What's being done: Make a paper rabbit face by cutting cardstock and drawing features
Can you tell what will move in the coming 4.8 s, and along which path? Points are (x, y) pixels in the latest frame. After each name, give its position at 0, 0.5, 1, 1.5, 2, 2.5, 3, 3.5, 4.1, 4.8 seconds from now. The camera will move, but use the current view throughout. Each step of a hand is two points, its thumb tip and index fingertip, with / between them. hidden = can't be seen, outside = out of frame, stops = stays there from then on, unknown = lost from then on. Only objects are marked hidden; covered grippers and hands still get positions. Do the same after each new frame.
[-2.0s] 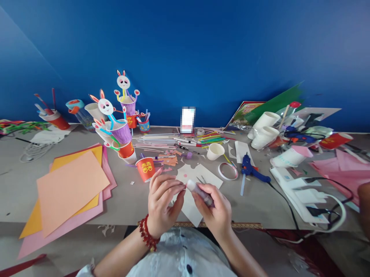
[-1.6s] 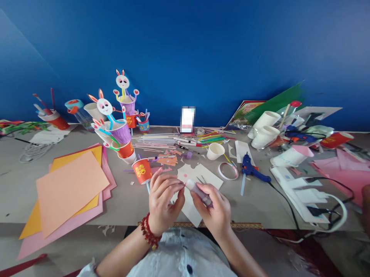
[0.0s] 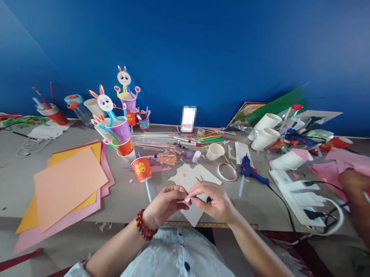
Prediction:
small pink paper circle: (187, 199) (186, 176) (180, 175) (179, 175) (178, 175) (179, 175) (178, 176) (178, 176) (178, 176) hidden
left hand: (187, 193)/(186, 199) (189, 199)/(192, 191) (186, 200)/(186, 188) stops
right hand: (193, 195)/(188, 199) (190, 176)/(191, 177) (180, 175)/(183, 175) (180, 175)/(184, 176) (181, 175)/(183, 176) (181, 174)/(183, 176) (181, 174)/(184, 176) (184, 172)/(184, 174) (188, 176)/(180, 175) (186, 177)/(179, 176)

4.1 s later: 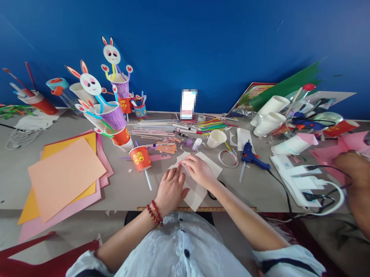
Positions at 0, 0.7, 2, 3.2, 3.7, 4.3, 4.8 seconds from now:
left hand: (186, 188)/(185, 175) (185, 189)/(184, 176) (185, 190)/(186, 177) (184, 191)/(187, 176) (181, 185)/(192, 178) (144, 165)/(146, 159) (117, 149)/(105, 146)
right hand: (188, 165)/(180, 163) (187, 165)/(180, 164) (191, 172)/(183, 166) (187, 172)/(181, 163) (207, 179)/(205, 170) (212, 175)/(208, 168) (208, 174)/(205, 167)

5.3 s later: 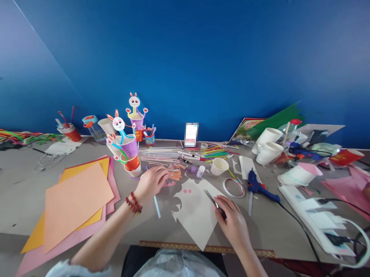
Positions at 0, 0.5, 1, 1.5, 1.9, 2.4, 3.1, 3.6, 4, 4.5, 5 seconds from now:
black pen with clear barrel: (186, 161) (179, 154) (172, 146) (211, 220) (216, 223) (220, 224) (216, 210) (193, 191) (179, 180) (167, 170) (167, 170)
white marker with black tip: (191, 156) (191, 156) (191, 156) (191, 156) (191, 156) (191, 156) (191, 156) (191, 156) (191, 156) (195, 198) (221, 217)
left hand: (166, 176)/(169, 177) (189, 162)/(189, 157) (170, 151)/(173, 154) (192, 224)/(195, 222) (196, 225)/(195, 233) (202, 219)/(200, 233) (193, 208)/(195, 213) (181, 162)/(180, 157) (194, 152)/(192, 147) (202, 202)/(195, 197) (199, 214)/(201, 216)
right hand: (217, 207)/(214, 199) (217, 209)/(214, 203) (202, 203)/(198, 197) (199, 217)/(198, 221) (202, 218)/(205, 231) (207, 216)/(210, 232) (206, 207)/(201, 211) (209, 208)/(205, 212) (223, 214)/(216, 217) (207, 202)/(204, 198) (203, 207)/(204, 218)

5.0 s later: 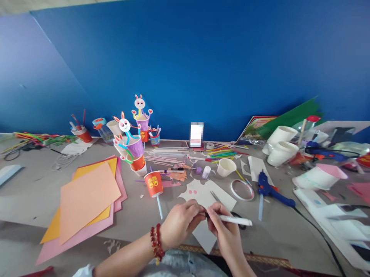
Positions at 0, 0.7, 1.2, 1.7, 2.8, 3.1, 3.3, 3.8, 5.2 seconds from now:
white marker with black tip: (228, 219) (225, 201) (207, 193) stops
left hand: (205, 215)/(207, 218) (182, 209)/(189, 210) (190, 210)/(193, 205) (191, 213)/(194, 205) stops
right hand: (209, 208)/(210, 220) (211, 194)/(209, 197) (197, 190)/(200, 192) (198, 192)/(200, 197) stops

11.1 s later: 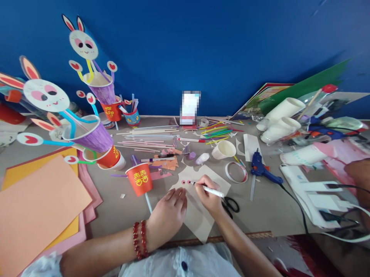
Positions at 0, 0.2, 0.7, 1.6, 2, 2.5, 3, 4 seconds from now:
white marker with black tip: (209, 190) (209, 190) (210, 190) (209, 189) (209, 189) (214, 190) (226, 186) (223, 240)
left hand: (185, 208)/(186, 197) (185, 209)/(186, 197) (185, 209)/(187, 197) (185, 208)/(186, 197) (184, 208)/(186, 197) (183, 208)/(186, 197) (181, 205)/(184, 203) (191, 243)/(202, 216)
right hand: (198, 183)/(200, 190) (198, 183)/(200, 190) (198, 183)/(200, 190) (198, 183)/(199, 190) (198, 183)/(200, 190) (200, 183)/(202, 189) (210, 181)/(211, 181) (205, 237)/(208, 248)

